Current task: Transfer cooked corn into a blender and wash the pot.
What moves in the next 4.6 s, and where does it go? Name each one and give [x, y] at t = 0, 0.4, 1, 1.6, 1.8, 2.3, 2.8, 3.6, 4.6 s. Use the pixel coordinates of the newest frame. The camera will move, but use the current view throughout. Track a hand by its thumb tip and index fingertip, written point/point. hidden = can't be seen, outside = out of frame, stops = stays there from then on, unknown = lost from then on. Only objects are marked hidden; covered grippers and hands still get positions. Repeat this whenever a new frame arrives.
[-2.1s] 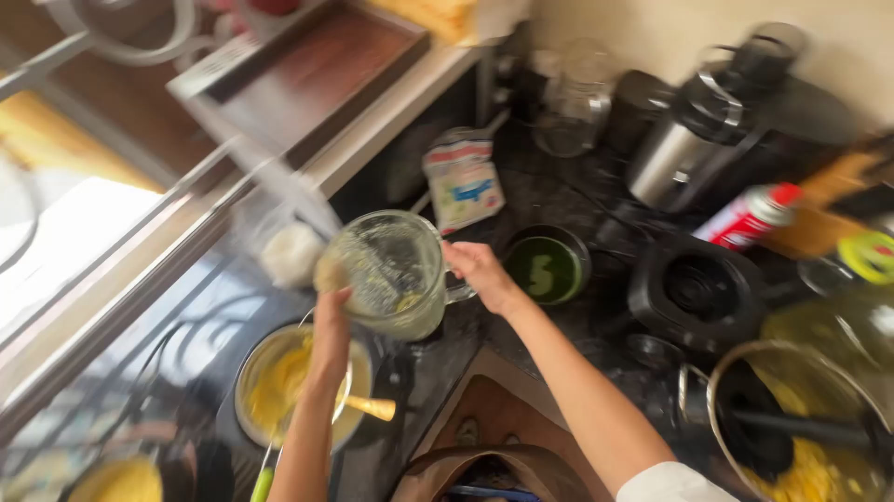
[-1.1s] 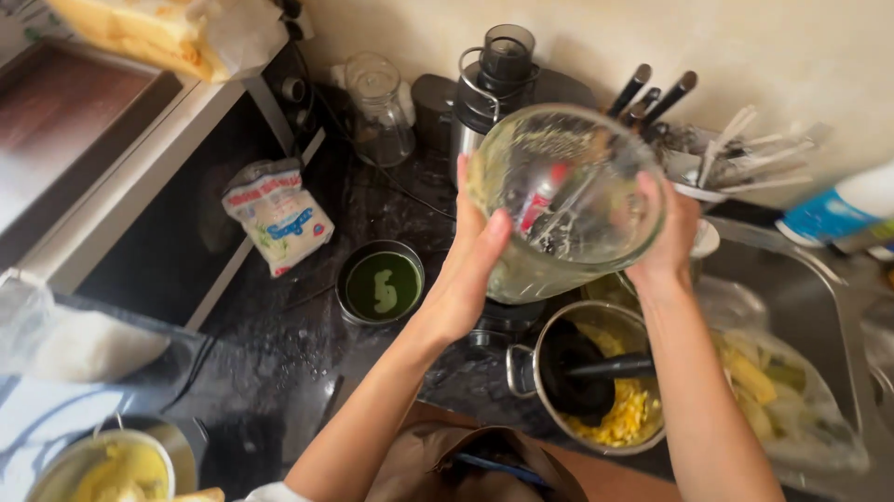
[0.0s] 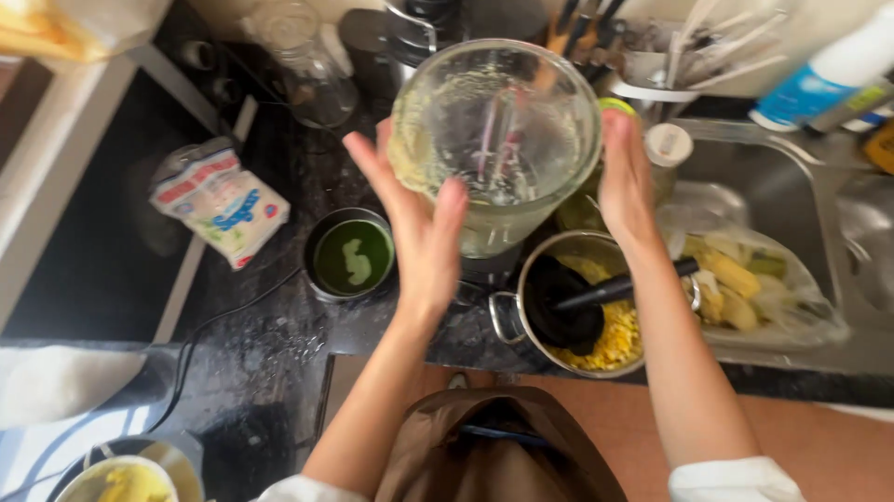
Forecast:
black blender lid with tamper: [576, 301] [599, 300] [709, 293] [854, 296] outside [889, 246] [858, 237] outside outside
two-handled steel pot: [587, 307] [587, 307] [587, 307] [587, 307] [587, 307] [587, 307] [587, 307] [598, 289] outside
cooked corn kernels: [615, 335] [615, 335] [615, 335] [615, 335] [615, 335] [615, 335] [615, 335] [595, 300] outside
left hand: [457, 182]/[345, 136] [580, 346]/[584, 320] [629, 314]/[648, 294] outside outside [729, 301]/[723, 265] [680, 312]/[659, 283] [520, 276]/[492, 285] outside
right hand: [625, 123]/[600, 115] [680, 280]/[699, 277] [813, 249]/[810, 238] [862, 289]/[843, 270] outside outside/[889, 243] [869, 267]/[842, 266] [676, 279]/[689, 273] outside

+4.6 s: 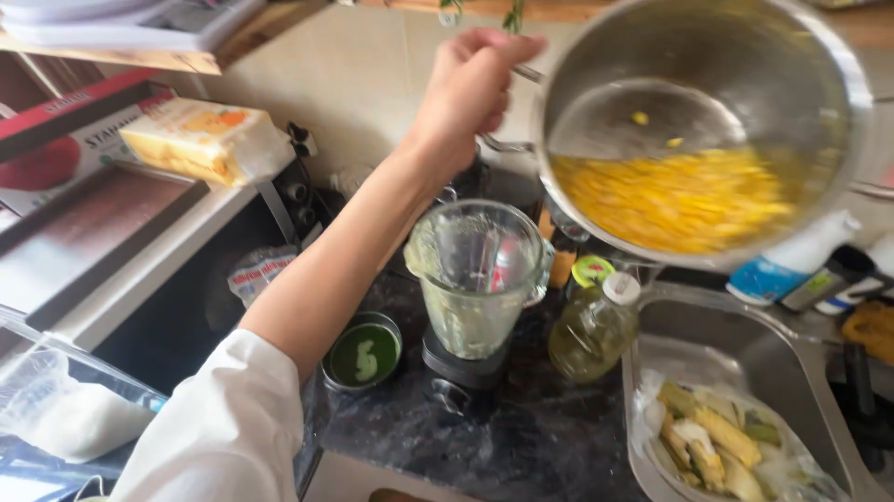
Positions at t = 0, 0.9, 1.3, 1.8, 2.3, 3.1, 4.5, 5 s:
two-handled steel pot: [698, 128] [507, 99] [501, 108] [494, 140] [501, 141] [499, 132] hidden hidden
cooked corn kernels: [670, 199] [495, 181] [487, 192] [476, 279] [470, 323] stops
left hand: [540, 47]/[515, 58] [368, 86]/[353, 118] [356, 148]/[338, 177] [391, 214]/[345, 243] [397, 222]/[343, 253] [383, 198]/[361, 222] [386, 205]/[370, 214] [416, 210]/[400, 205]
right hand: [882, 100]/[842, 165] [660, 103]/[635, 145] [647, 149]/[637, 174] [636, 193]/[641, 200] [645, 192]/[644, 206] [640, 286]/[658, 265] unknown

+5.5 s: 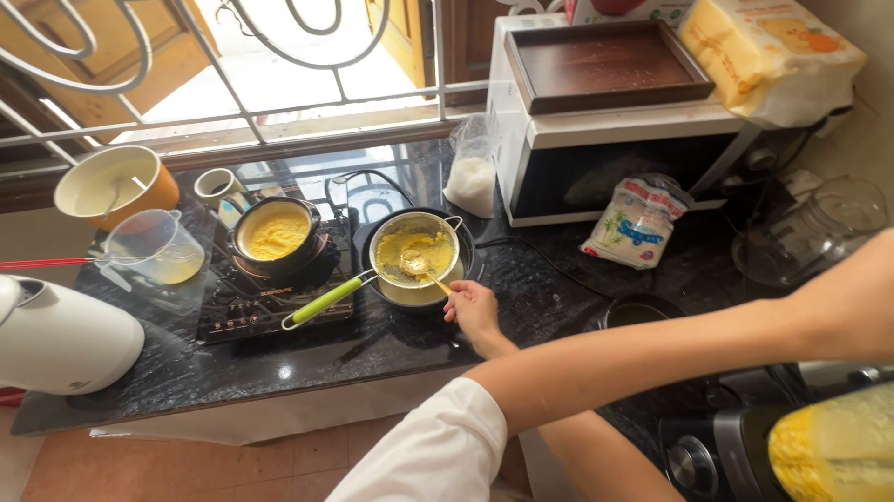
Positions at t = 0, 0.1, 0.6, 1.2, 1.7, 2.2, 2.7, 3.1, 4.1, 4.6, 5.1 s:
gold spoon: [433, 279] [435, 280] [671, 430] outside outside outside outside outside outside outside outside
left hand: outside outside outside outside/[883, 281] outside/[875, 274] outside outside/[853, 270] outside/[831, 278] outside/[838, 270] outside/[831, 273] outside/[828, 276]
right hand: [453, 295]/[451, 285] [464, 297]/[459, 289] outside/[715, 499] outside outside outside outside outside outside outside outside

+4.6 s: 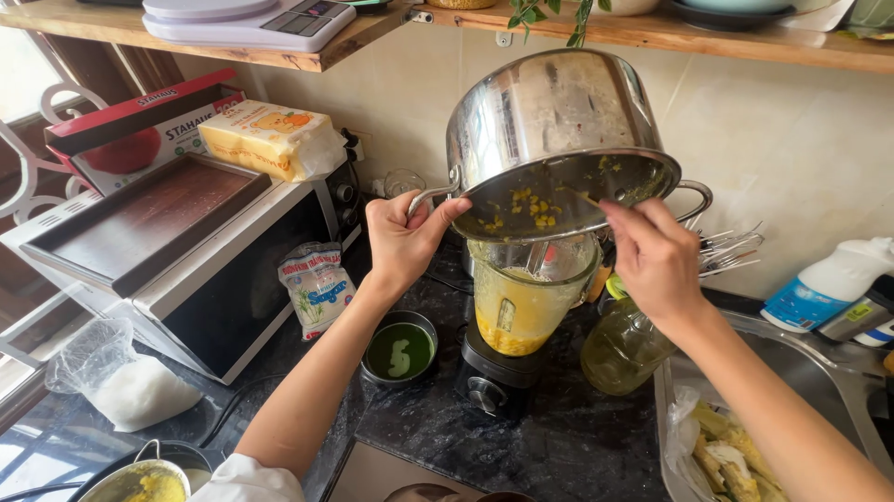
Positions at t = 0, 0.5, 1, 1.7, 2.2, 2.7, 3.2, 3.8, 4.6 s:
gold spoon: [584, 198] [583, 214] [616, 206] [619, 196] [614, 204] [580, 211] [588, 229] [597, 243] [577, 208]
right hand: [615, 219]/[608, 202] [624, 241]/[617, 223] [657, 244]/[649, 225] [655, 242]/[636, 218] [639, 226]/[638, 211] [626, 245]/[623, 230] [646, 260]/[639, 246] [670, 268]/[663, 251] [629, 229]/[626, 219]

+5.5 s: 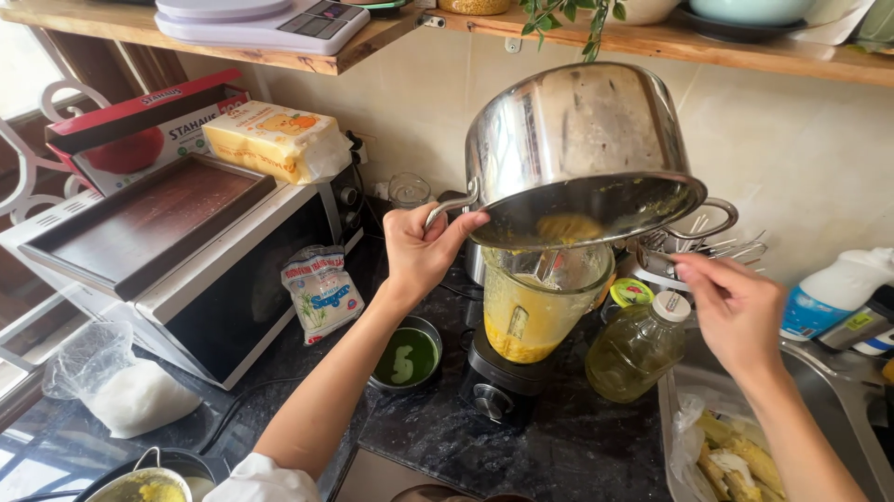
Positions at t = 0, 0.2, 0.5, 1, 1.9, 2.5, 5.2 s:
gold spoon: [615, 241] [608, 257] [606, 248] [578, 267] [568, 243] [537, 256] outside
left hand: [480, 215]/[422, 244] [481, 214]/[426, 246] [482, 206]/[442, 238] [479, 194]/[430, 228] [480, 195]/[429, 228] [491, 185]/[447, 218] unknown
right hand: [678, 271]/[672, 255] [685, 280]/[676, 262] [676, 271]/[668, 255] [651, 281]/[641, 267] [655, 298]/[638, 280] [619, 277]/[609, 262] [226, 460]/[221, 449]

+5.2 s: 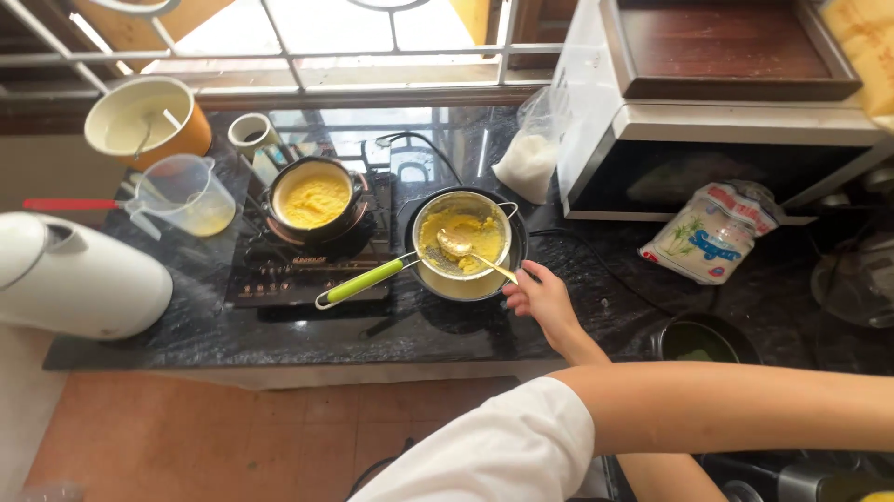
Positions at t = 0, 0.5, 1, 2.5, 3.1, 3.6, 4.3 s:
gold spoon: [478, 257] [550, 293] hidden hidden hidden hidden hidden
right hand: [523, 275]/[523, 263] outside unknown

